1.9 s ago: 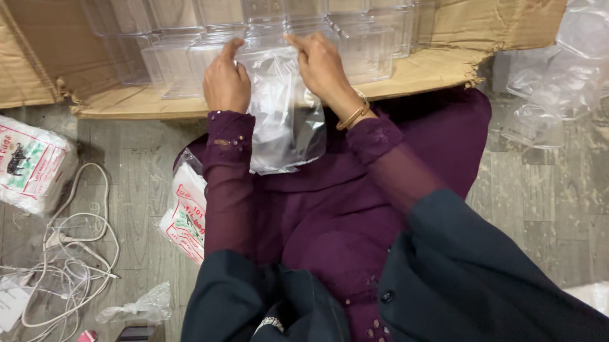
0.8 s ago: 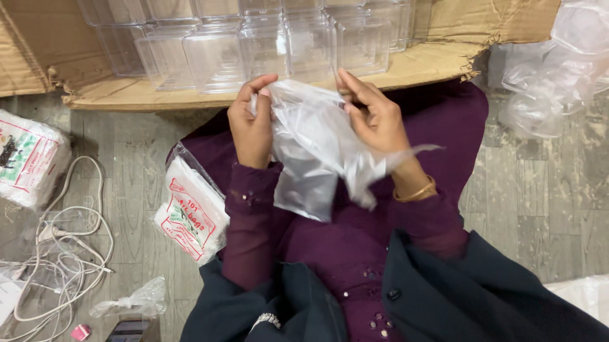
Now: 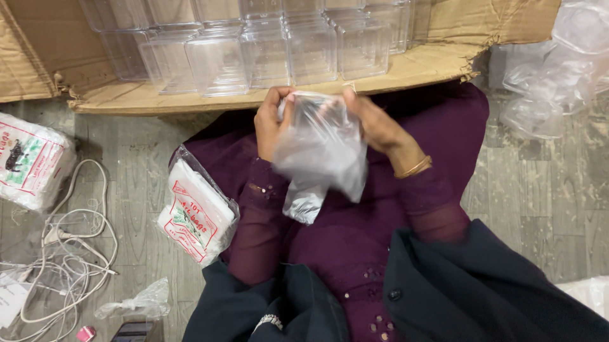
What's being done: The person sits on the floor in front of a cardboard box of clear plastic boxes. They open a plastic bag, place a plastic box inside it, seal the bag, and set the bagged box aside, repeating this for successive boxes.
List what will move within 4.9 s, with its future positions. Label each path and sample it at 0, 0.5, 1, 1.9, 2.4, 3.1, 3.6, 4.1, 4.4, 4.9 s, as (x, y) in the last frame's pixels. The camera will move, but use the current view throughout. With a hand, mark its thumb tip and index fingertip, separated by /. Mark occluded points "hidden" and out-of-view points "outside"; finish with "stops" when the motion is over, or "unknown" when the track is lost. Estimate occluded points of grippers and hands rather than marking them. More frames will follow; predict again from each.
bunch of clear plastic bags: (304, 198) (328, 160) (330, 161) (305, 162) (254, 165) (257, 164) (280, 181) (330, 161) (340, 155) (336, 156)
clear plastic bag: (322, 144) (521, 106) (527, 98) hidden hidden hidden hidden hidden hidden hidden
clear plastic box: (322, 155) (521, 108) (527, 101) hidden hidden hidden hidden hidden hidden hidden
clear plastic bag: hidden hidden hidden (305, 148) (259, 96) (273, 125) (297, 137) (499, 95) (520, 78) hidden
clear plastic box: hidden hidden hidden (262, 54) (262, 54) (273, 120) (297, 139) (497, 98) (519, 80) hidden
left hand: (292, 96)/(294, 96) (307, 97)/(315, 88) (298, 95)/(320, 96) (280, 108)/(277, 108) (219, 83)/(213, 92) (226, 88)/(231, 88) (258, 77)/(259, 78) (337, 93)/(337, 81) (337, 88)/(350, 90) (343, 104)/(346, 94)
right hand: (342, 97)/(323, 114) (573, 123)/(554, 108) (503, 76)/(507, 66) (310, 103)/(305, 96) (293, 47)/(289, 51) (297, 65)/(289, 57) (312, 78)/(290, 95) (543, 111)/(531, 93) (532, 91)/(553, 83) (363, 110)/(360, 107)

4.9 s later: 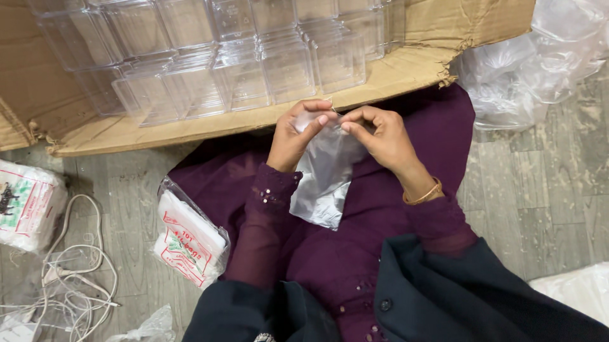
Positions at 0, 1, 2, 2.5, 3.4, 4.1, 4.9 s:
bunch of clear plastic bags: (324, 171) (319, 159) (335, 204) (350, 188) (333, 178) (305, 153) (302, 159)
clear plastic bag: (325, 152) (348, 97) (366, 169) (534, 56) hidden hidden hidden
clear plastic box: (339, 59) (340, 63) (366, 178) (534, 58) hidden hidden hidden
clear plastic bag: hidden hidden hidden hidden (333, 160) (296, 107) (305, 103)
clear plastic box: hidden hidden hidden hidden (286, 73) (288, 72) (300, 82)
left hand: (325, 119)/(327, 108) (311, 53)/(313, 41) (362, 98)/(357, 95) (354, 120)/(360, 109) (303, 111)/(310, 126) (256, 69)/(257, 50) (265, 62)/(263, 49)
right hand: (345, 123)/(343, 119) (372, 37)/(357, 26) (410, 122)/(387, 127) (576, 61)/(571, 50) (349, 105)/(341, 120) (318, 57)/(299, 40) (325, 42)/(317, 33)

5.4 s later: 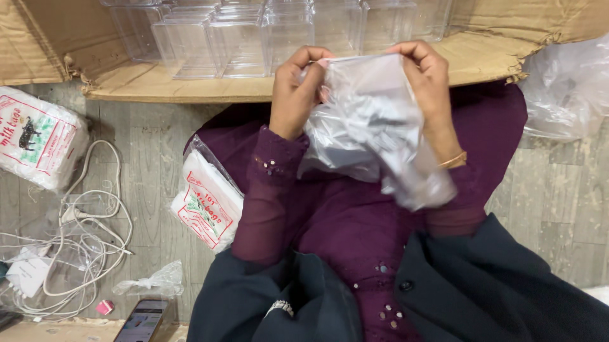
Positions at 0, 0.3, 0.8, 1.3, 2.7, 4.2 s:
bunch of clear plastic bags: (335, 152) (334, 155) (341, 212) (325, 215) (336, 155) (328, 146)
clear plastic bag: (381, 123) (393, 110) (335, 152) (332, 157) (564, 133) (554, 119)
clear plastic box: (369, 95) (379, 108) (338, 151) (333, 166) (569, 138) (559, 119)
left hand: (324, 62)/(333, 58) (319, 82)/(322, 73) (317, 75)/(318, 84) (328, 77)/(323, 83) (334, 78)/(337, 74) (323, 59)/(327, 59)
right hand: (394, 63)/(390, 58) (385, 72)/(384, 75) (362, 115)/(340, 114) (362, 139)/(337, 129) outside/(598, 142) (388, 10)/(389, 5)

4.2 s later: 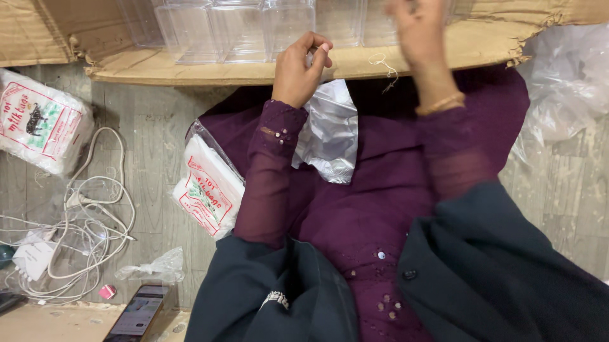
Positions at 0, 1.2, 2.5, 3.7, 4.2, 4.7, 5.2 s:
bunch of clear plastic bags: (328, 133) (327, 135) (341, 88) (343, 90) (340, 93) (336, 116) (327, 115)
clear plastic bag: hidden hidden (339, 57) (343, 63) (337, 66) (327, 50) (306, 60)
clear plastic box: hidden hidden hidden hidden (285, 18) (285, 18) (296, 25)
left hand: (324, 45)/(327, 45) (326, 45)/(329, 46) (314, 13)/outside (332, 30)/(333, 19) (332, 28)/(330, 26) (295, 19)/(293, 36) (266, 31)/(275, 8)
right hand: outside (355, 23)/(348, 21) (350, 42)/(351, 37) (350, 44)/(351, 40) (355, 33)/(345, 31) (410, 7)/(397, 15) (334, 24)/(318, 5)

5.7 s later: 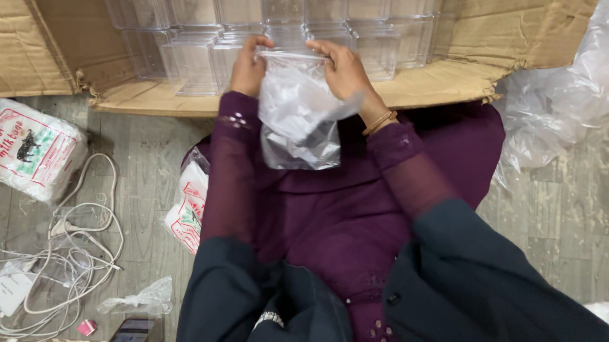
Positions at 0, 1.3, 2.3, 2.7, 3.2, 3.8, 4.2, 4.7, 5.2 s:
bunch of clear plastic bags: (301, 147) (310, 180) (229, 157) (225, 170) (216, 195) (221, 189) (222, 186) (216, 192) (236, 139)
clear plastic bag: (300, 95) (336, 174) (548, 160) stops
clear plastic box: (295, 81) (342, 183) (548, 161) stops
large cardboard box: (290, 101) (290, 101) (290, 101) (301, 108) (298, 113) (308, 116) (304, 112) (305, 111) (304, 118)
left hand: (262, 58)/(268, 43) (341, 101)/(347, 99) (187, 138)/(169, 101) (179, 154)/(175, 107) (199, 167)/(195, 160) (199, 157)/(195, 149) (195, 158)/(192, 154) (182, 152)/(181, 146) (196, 109)/(164, 63)
right hand: (329, 62)/(309, 39) (366, 132)/(350, 143) (417, 78)/(426, 52) (380, 138)/(377, 96) (363, 135)/(366, 105) (362, 139)/(365, 107) (362, 135)/(364, 103) (359, 136)/(361, 104) (294, 101)/(292, 73)

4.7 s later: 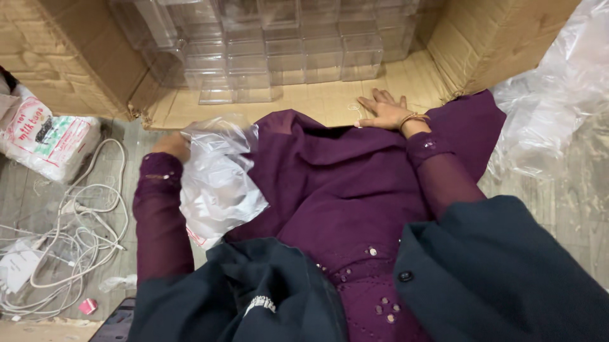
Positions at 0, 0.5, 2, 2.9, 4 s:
bunch of clear plastic bags: (219, 181) (239, 128) (337, 171) (331, 185) (350, 159)
clear plastic bag: (533, 138) (533, 138) (531, 131) (577, 66) hidden
clear plastic box: (533, 140) (533, 140) (531, 133) (577, 68) hidden
large cardboard box: (304, 100) (302, 100) (302, 100) (301, 116) (299, 106)
left hand: (188, 140)/(187, 136) (202, 98)/(175, 53) (327, 124)/(328, 118) (316, 138)/(314, 139) (329, 119)/(329, 114)
right hand: (356, 127)/(358, 98) (294, 89)/(292, 63) (545, 139)/(524, 149) outside (456, 59)/(477, 57)

